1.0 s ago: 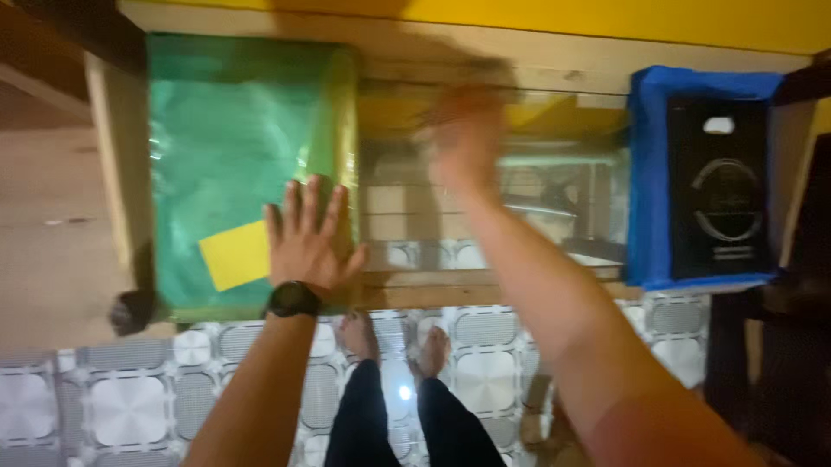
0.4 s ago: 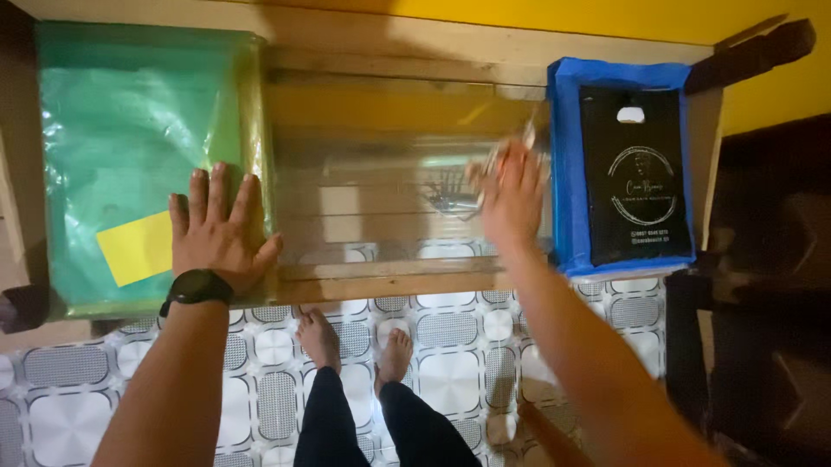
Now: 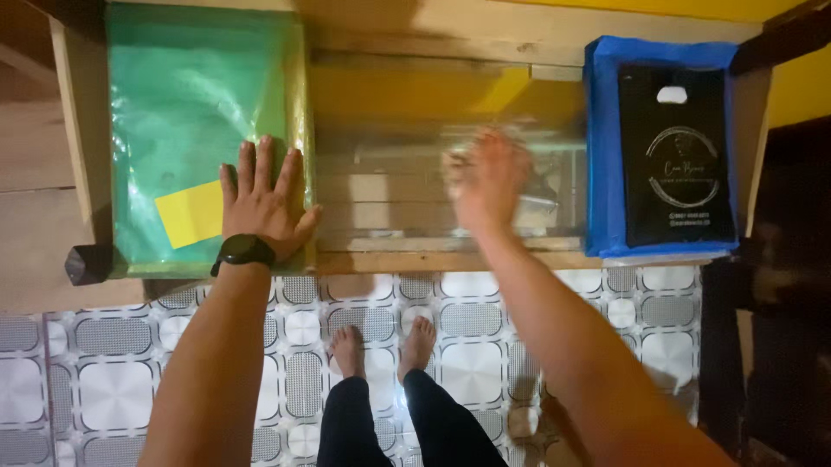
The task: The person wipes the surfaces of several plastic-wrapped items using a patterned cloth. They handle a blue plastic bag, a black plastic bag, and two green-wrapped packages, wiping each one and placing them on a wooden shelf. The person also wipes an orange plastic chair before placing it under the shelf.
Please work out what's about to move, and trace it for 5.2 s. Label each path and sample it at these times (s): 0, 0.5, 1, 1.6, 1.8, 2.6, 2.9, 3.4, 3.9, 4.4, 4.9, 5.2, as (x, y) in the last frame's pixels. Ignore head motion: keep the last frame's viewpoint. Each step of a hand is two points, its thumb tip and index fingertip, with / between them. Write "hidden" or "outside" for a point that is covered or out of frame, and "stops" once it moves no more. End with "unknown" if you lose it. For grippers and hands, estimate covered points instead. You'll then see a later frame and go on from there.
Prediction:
patterned cloth: (475, 163) (500, 230) (418, 226) (337, 207) (409, 240) (370, 114) (519, 87) (353, 196) (475, 261) (568, 415) outside outside
left hand: (319, 210)/(292, 146) (320, 262)/(301, 205) (351, 285)/(353, 265) (342, 264)/(360, 229) (338, 260)/(360, 227) (344, 256)/(364, 221) (345, 253)/(368, 218) (358, 259)/(366, 220) (349, 294)/(370, 253) (378, 439)/(394, 383) outside outside
right hand: (457, 174)/(468, 147) (500, 235)/(500, 221) (418, 243)/(407, 228) (332, 238)/(324, 203) (406, 261)/(407, 243) (382, 137)/(375, 100) (489, 105)/(511, 67) (364, 245)/(353, 213) (479, 280)/(470, 269) (575, 420)/(571, 391) outside outside

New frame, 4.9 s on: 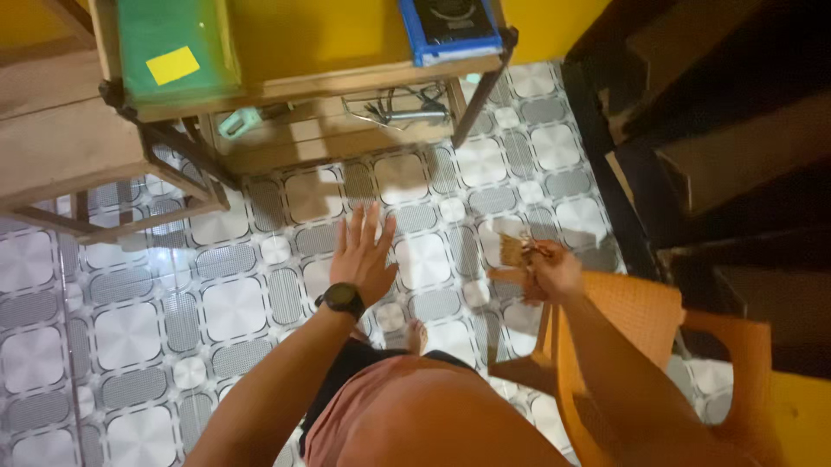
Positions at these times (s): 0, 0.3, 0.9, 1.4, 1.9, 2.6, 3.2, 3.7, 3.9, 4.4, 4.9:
patterned cloth: (523, 254) (612, 376) outside (777, 458) (758, 429) (544, 292) (498, 226) (487, 218) (490, 223) (361, 252) (304, 361)
orange plastic chair: (649, 370) (649, 370) (636, 381) (635, 386) (612, 361) (408, 285) (372, 218) (358, 204) (356, 201) (325, 212) (325, 212)
left hand: (395, 266)/(391, 216) (413, 309)/(420, 258) (494, 390)/(503, 342) (572, 446)/(545, 410) (533, 407)/(514, 407) (345, 364)/(335, 362) (307, 293)/(298, 301) (286, 274)/(283, 282) (274, 270)/(273, 278) (319, 298)/(263, 251) (321, 390)/(271, 328)
right hand: (535, 255)/(530, 248) (612, 355)/(604, 360) outside (767, 438)/(778, 453) (736, 409)/(734, 414) (527, 287)/(530, 289) (484, 221)/(485, 224) (474, 206)/(473, 208) (472, 208)/(480, 207) (367, 263)/(366, 230) (317, 372)/(298, 326)

